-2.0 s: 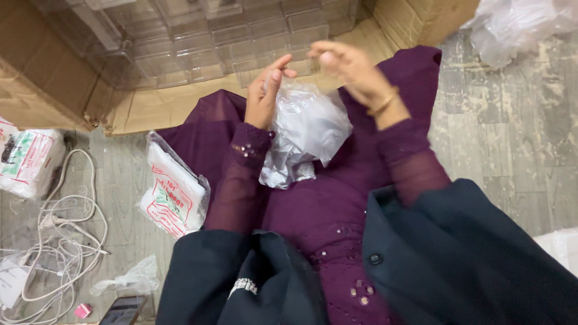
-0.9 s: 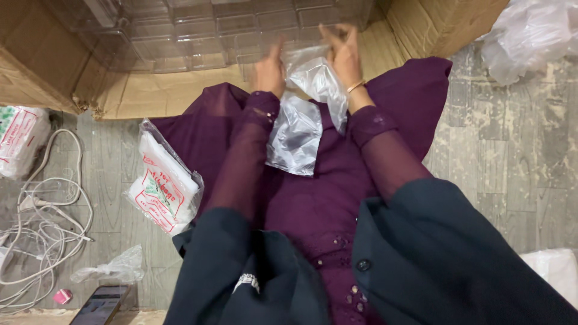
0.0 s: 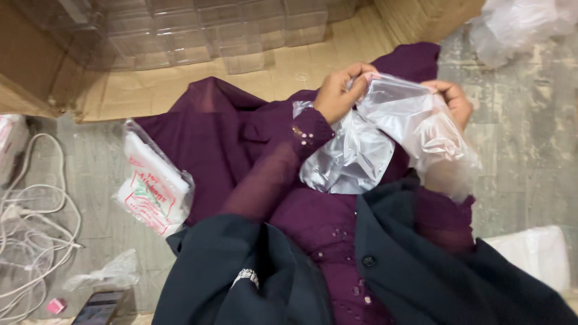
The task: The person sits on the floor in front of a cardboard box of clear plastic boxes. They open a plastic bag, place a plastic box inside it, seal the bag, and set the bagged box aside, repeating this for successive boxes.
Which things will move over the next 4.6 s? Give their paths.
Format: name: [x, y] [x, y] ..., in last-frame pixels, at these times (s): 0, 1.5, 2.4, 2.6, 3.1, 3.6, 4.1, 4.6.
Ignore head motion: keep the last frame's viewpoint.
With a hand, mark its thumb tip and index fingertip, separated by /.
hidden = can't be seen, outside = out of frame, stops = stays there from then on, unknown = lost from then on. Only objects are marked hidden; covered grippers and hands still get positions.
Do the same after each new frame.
clear plastic bag: [420, 126] [463, 47] stops
clear plastic bag: hidden [254, 167] [265, 142] [264, 129] [256, 109] [255, 66] [291, 91] [290, 106]
clear plastic bag: [345, 158] [249, 179] [262, 150] [263, 141] [257, 141] [243, 123] [277, 145] hidden
clear plastic box: [424, 131] [465, 47] stops
clear plastic box: [242, 51] [242, 51] [242, 51] [242, 51] [242, 51] [233, 25] [295, 74] [290, 119]
left hand: [366, 77]/[372, 75] [242, 105]/[245, 84] [239, 75]/[246, 68] [235, 62]/[246, 58] [232, 57]/[240, 60] [210, 39]/[205, 30] [264, 62]/[272, 62] [264, 24]/[268, 20]
right hand: [425, 93]/[427, 86] [356, 50]/[358, 27] [290, 77]/[289, 67] [273, 48]/[262, 54] [265, 51]/[264, 59] [261, 14]/outside [318, 46]/[314, 44] [315, 63]/[297, 73]

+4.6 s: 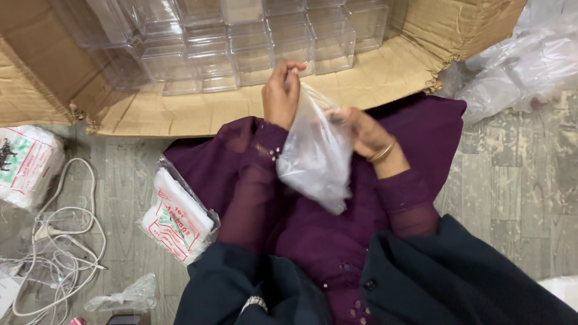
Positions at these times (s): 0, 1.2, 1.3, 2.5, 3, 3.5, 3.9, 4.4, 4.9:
clear plastic bag: [318, 153] [497, 87] stops
clear plastic bag: hidden [365, 144] [354, 143] [332, 160] [348, 136] [348, 127] [355, 71] [386, 135] [342, 171]
clear plastic bag: hidden [330, 165] [331, 168] [330, 173] [319, 169] [309, 170] [311, 140] [311, 182] [317, 190]
clear plastic box: [316, 162] [502, 84] stops
clear plastic box: [332, 43] [332, 43] [332, 43] [332, 43] [332, 43] [332, 43] [333, 44] [354, 115] [347, 176]
left hand: [295, 70]/[299, 66] [322, 103]/[330, 72] [322, 107]/[325, 68] [305, 98]/[311, 102] [297, 95]/[302, 93] [274, 77]/[278, 91] [306, 54]/[313, 38] [323, 100]/[330, 98] [356, 98]/[358, 96]
right hand: [343, 109]/[324, 116] [396, 81]/[396, 62] [342, 103]/[336, 80] [322, 111]/[321, 108] [324, 98]/[327, 96] [361, 86]/[354, 103] [362, 36]/[352, 19] [380, 100]/[378, 98] [363, 138]/[342, 137]

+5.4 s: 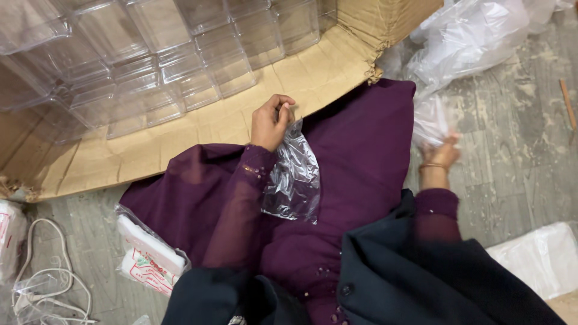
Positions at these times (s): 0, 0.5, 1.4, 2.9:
clear plastic bag: [431, 122] [449, 42] [442, 57] [442, 57]
clear plastic bag: [294, 176] [290, 177] [311, 149] [257, 120]
clear plastic box: [431, 125] [450, 43] [445, 51] [445, 51]
left hand: [287, 105]/[291, 104] [284, 109]/[290, 105] [268, 96]/[270, 84] [196, 72]/[204, 78]
right hand: [461, 129]/[452, 130] [474, 34]/[454, 46] [288, 95]/[287, 92] [236, 82]/[233, 81]

